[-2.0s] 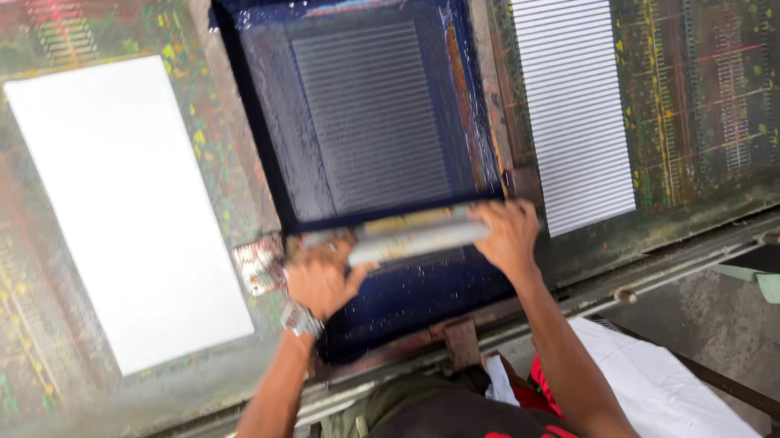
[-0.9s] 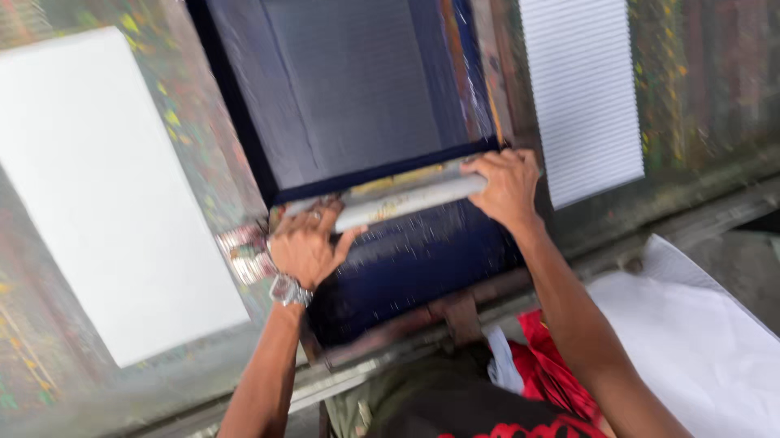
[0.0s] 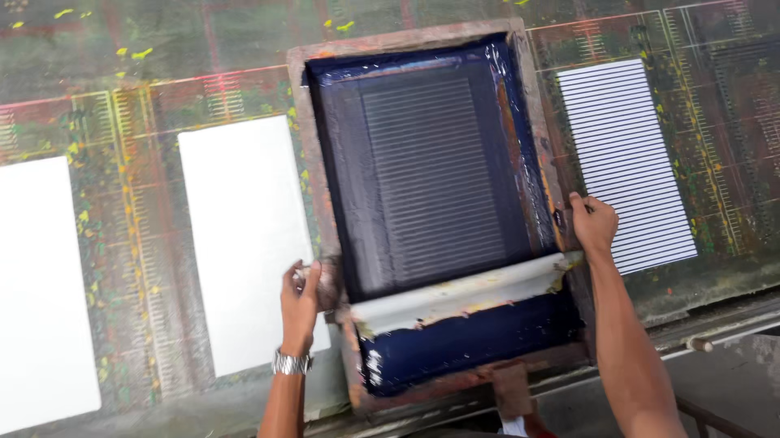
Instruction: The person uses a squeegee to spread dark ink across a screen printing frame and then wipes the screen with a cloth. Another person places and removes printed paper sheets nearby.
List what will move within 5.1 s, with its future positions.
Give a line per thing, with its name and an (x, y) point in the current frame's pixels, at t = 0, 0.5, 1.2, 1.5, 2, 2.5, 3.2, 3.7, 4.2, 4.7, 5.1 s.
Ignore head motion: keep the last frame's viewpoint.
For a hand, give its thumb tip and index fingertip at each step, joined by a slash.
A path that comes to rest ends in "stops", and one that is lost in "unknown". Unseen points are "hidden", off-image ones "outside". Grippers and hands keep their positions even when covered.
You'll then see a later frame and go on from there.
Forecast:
squeegee with metal handle: (463, 296) (463, 296) (452, 346) (462, 351) (405, 136) (405, 136) (433, 239) (412, 168) (459, 344) (445, 301) (445, 301)
inked screen printing frame: (439, 213) (414, 194) (407, 213) (407, 213) (407, 213) (407, 213) (407, 213) (407, 213) (407, 213) (416, 220) (261, 223)
left hand: (318, 264)/(301, 263) (293, 269)/(285, 270) (412, 370)/(393, 348) (431, 377)/(406, 361) (370, 161)/(353, 142) (370, 155)/(348, 139) (396, 262)/(375, 250) (377, 189)/(355, 173) (419, 368)/(404, 346) (289, 279)/(276, 272) (94, 318)/(100, 316)
right hand: (573, 196)/(574, 205) (550, 204)/(549, 220) (490, 347)/(496, 320) (509, 342)/(522, 331) (452, 124)/(456, 125) (457, 135)/(457, 123) (478, 230)/(486, 225) (461, 163)/(463, 157) (497, 337)/(506, 319) (559, 197)/(557, 214) (424, 233)/(423, 252)

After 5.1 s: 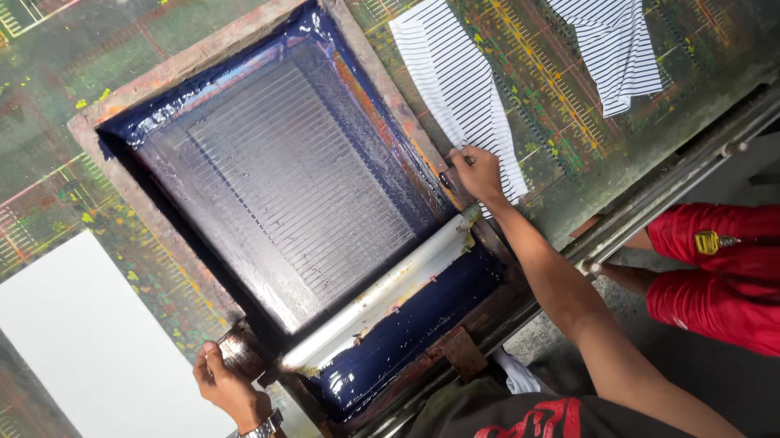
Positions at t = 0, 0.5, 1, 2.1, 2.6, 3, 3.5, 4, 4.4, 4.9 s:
squeegee with metal handle: (383, 296) (383, 296) (485, 269) (357, 110) (479, 278) (339, 92) (431, 214) (458, 260) (465, 237) (465, 237)
inked screen printing frame: (302, 207) (392, 186) (392, 186) (392, 186) (392, 186) (392, 186) (392, 186) (392, 186) (400, 178) (378, 163)
left hand: (208, 347)/(209, 346) (349, 286)/(303, 288) (472, 305)/(438, 304) (333, 141)/(304, 130) (458, 320)/(428, 311) (315, 121)/(287, 125) (400, 251)/(377, 237) (392, 279)/(369, 266) (304, 278)/(302, 285) (295, 291)/(304, 293)
right hand: (454, 150)/(459, 168) (508, 153)/(507, 146) (530, 235)/(528, 221) (405, 81)/(399, 73) (525, 244)/(521, 237) (385, 66)/(384, 63) (473, 181)/(470, 175) (485, 220)/(492, 199) (508, 111)/(513, 128) (507, 111)/(516, 133)

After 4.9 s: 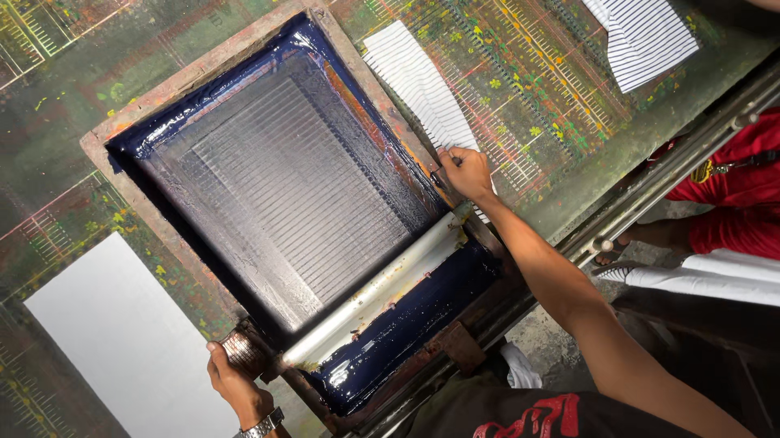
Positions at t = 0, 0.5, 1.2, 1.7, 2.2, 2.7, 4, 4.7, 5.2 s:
squeegee with metal handle: (378, 291) (378, 291) (385, 312) (283, 171) (296, 189) (397, 304) (395, 300) (379, 302) (379, 302)
inked screen printing frame: (305, 207) (306, 222) (306, 222) (306, 222) (306, 222) (306, 222) (306, 222) (303, 238) (308, 226)
left hand: (210, 346)/(226, 345) (285, 329)/(234, 324) (358, 345)/(336, 334) (261, 211)/(226, 206) (269, 223)/(244, 214) (371, 347)/(347, 339) (348, 339)/(336, 321) (189, 348)/(209, 345) (213, 352)/(232, 347)
right hand: (443, 150)/(453, 171) (404, 209)/(411, 195) (425, 291)/(432, 269) (327, 126)/(340, 137) (347, 157)/(349, 152) (441, 273)/(443, 264) (422, 286)/(431, 265) (434, 166)/(438, 183) (448, 169)/(449, 188)

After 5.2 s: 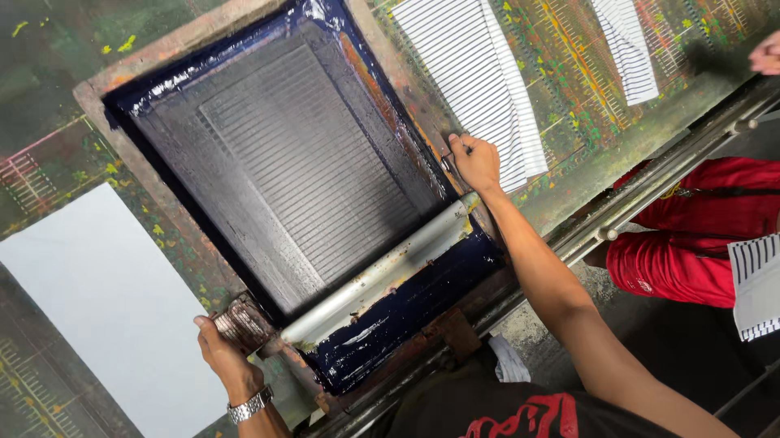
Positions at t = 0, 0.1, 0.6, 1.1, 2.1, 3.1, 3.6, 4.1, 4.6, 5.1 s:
squeegee with metal handle: (380, 273) (380, 273) (386, 303) (385, 256) (355, 231) (284, 138) (413, 315) (341, 293) stops
inked screen printing frame: (305, 189) (307, 189) (304, 201) (304, 201) (304, 201) (304, 201) (304, 201) (322, 201) (220, 220) (278, 212)
left hand: (197, 321)/(217, 316) (194, 327)/(215, 317) (360, 340)/(334, 324) (344, 298)/(325, 289) (319, 269)/(286, 258) (246, 174)/(215, 165) (382, 356)/(358, 341) (222, 314)/(209, 311) (98, 375)/(112, 369) (195, 336)/(172, 342)
right hand: (453, 137)/(452, 157) (448, 141)/(443, 160) (443, 276)/(433, 248) (434, 218)/(441, 220) (419, 197)/(404, 189) (345, 104)/(346, 97) (447, 285)/(458, 273) (458, 120)/(460, 144) (400, 171)/(395, 179) (431, 161)/(432, 169)

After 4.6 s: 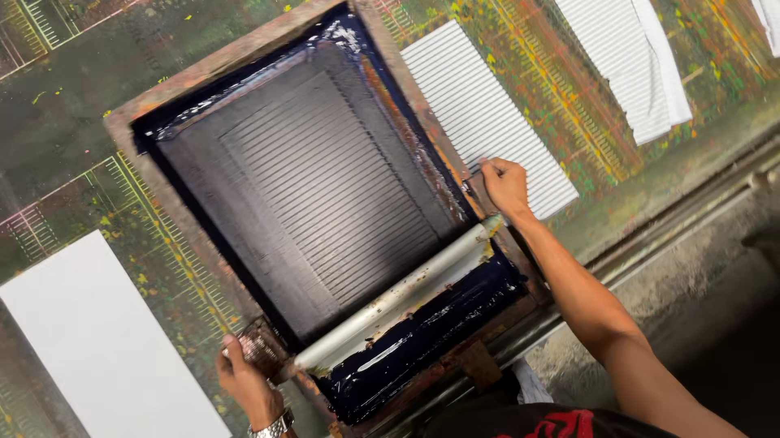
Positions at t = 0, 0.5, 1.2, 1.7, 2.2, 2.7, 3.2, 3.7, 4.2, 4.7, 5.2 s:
squeegee with metal handle: (400, 298) (400, 298) (400, 298) (400, 298) (400, 298) (400, 298) (443, 279) (410, 210) (343, 111) (463, 289) (379, 176)
inked screen printing frame: (329, 207) (378, 201) (382, 191) stops
white sheet printed with stripes: (487, 122) (487, 122) (539, 90) (550, 106) (547, 111) (566, 103) stops
left hand: (228, 339)/(234, 338) (302, 313)/(279, 320) (369, 320)/(341, 313) (373, 319)/(347, 312) (375, 317)/(352, 310) (385, 306)/(350, 289) (421, 323)/(397, 316) (377, 248)/(346, 235) (309, 139)/(269, 140) (430, 325)/(401, 311) (348, 212)/(322, 205)
right hand: (486, 166)/(480, 174) (519, 155)/(517, 164) (548, 179)/(551, 165) (555, 215)/(575, 216) (553, 212)/(573, 193) (534, 211)/(537, 213) (496, 261)/(501, 238) (463, 170)/(468, 170) (395, 72)/(398, 66) (508, 248)/(513, 247) (427, 131)/(431, 134)

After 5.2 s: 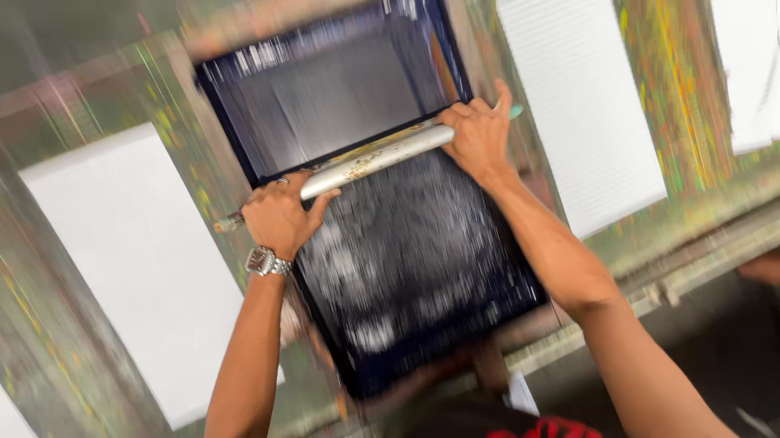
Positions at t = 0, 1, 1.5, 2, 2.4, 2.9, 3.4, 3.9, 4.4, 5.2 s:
squeegee with metal handle: (375, 159) (442, 299) (416, 269) stops
inked screen printing frame: (368, 192) (368, 192) (385, 182) (360, 168) (357, 183) (343, 181) (346, 182) (346, 178) (345, 174) (351, 173)
white sheet printed with stripes: hidden hidden hidden (579, 98) (579, 98) (588, 80) (581, 90) (584, 88) stops
left hand: (335, 194)/(307, 181) (404, 337)/(387, 320) (257, 269)/(252, 262) (220, 284)/(223, 284) (227, 289)/(230, 285) (228, 289)/(223, 293) (234, 285)/(228, 288) (236, 285)/(229, 286) stops
right hand: (437, 121)/(440, 125) (479, 288)/(498, 267) (535, 128)/(535, 145) (522, 145)/(530, 175) (501, 155)/(502, 181) (512, 31)/(512, 37) (521, 22)/(521, 31) outside/(509, 16) outside/(495, 16) outside/(495, 2)

